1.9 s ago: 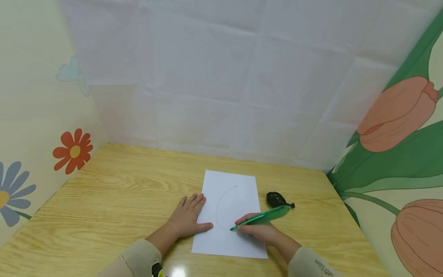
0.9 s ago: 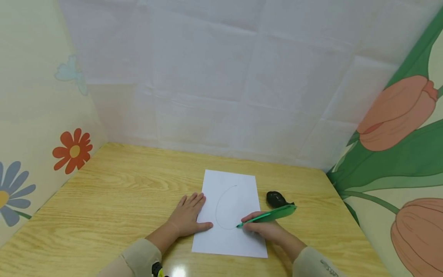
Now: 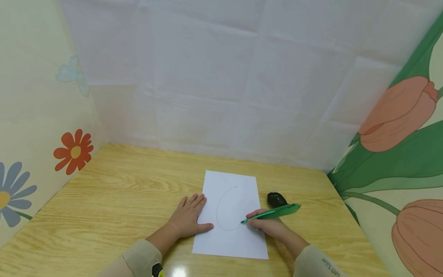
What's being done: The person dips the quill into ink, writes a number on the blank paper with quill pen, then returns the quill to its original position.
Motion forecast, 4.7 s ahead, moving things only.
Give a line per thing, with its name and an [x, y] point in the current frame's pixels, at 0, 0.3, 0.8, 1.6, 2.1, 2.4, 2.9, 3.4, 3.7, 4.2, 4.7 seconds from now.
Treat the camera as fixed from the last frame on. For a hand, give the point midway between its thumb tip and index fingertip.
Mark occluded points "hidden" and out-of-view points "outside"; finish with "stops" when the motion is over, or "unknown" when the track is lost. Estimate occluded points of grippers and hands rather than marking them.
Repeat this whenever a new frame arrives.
green feather quill pen: [271, 213] [272, 211] [272, 208] [271, 206] [271, 204] [270, 203] [269, 200] [267, 199] [266, 198] [264, 197] [262, 196]
right hand: [239, 221] [240, 219] [240, 216] [240, 211] [239, 209] [239, 208] [238, 206] [237, 204] [236, 203] [234, 202] [232, 201]

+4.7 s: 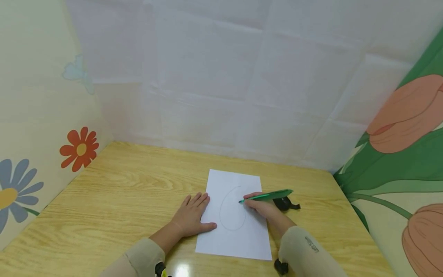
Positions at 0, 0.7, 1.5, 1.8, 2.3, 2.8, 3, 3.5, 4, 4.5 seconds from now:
green feather quill pen: [267, 196] [264, 195] [260, 194] [260, 193] [258, 193] [256, 193] [255, 193] [254, 192] stops
right hand: [236, 201] [234, 199] [230, 199] [230, 199] [228, 199] [226, 198] [225, 198] [224, 198] stops

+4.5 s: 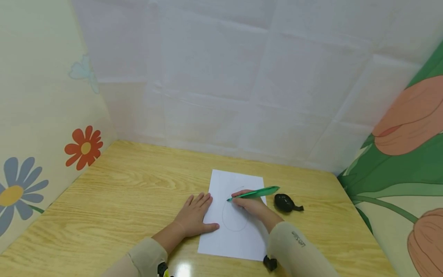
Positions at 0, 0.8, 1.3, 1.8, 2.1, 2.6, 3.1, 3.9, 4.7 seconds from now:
green feather quill pen: [254, 194] [259, 194] [271, 198] [278, 200] [283, 201] [297, 204] [312, 210] [304, 215] [300, 217]
right hand: [224, 199] [228, 196] [238, 196] [245, 196] [250, 194] [264, 194] [278, 195] [287, 195] [298, 195]

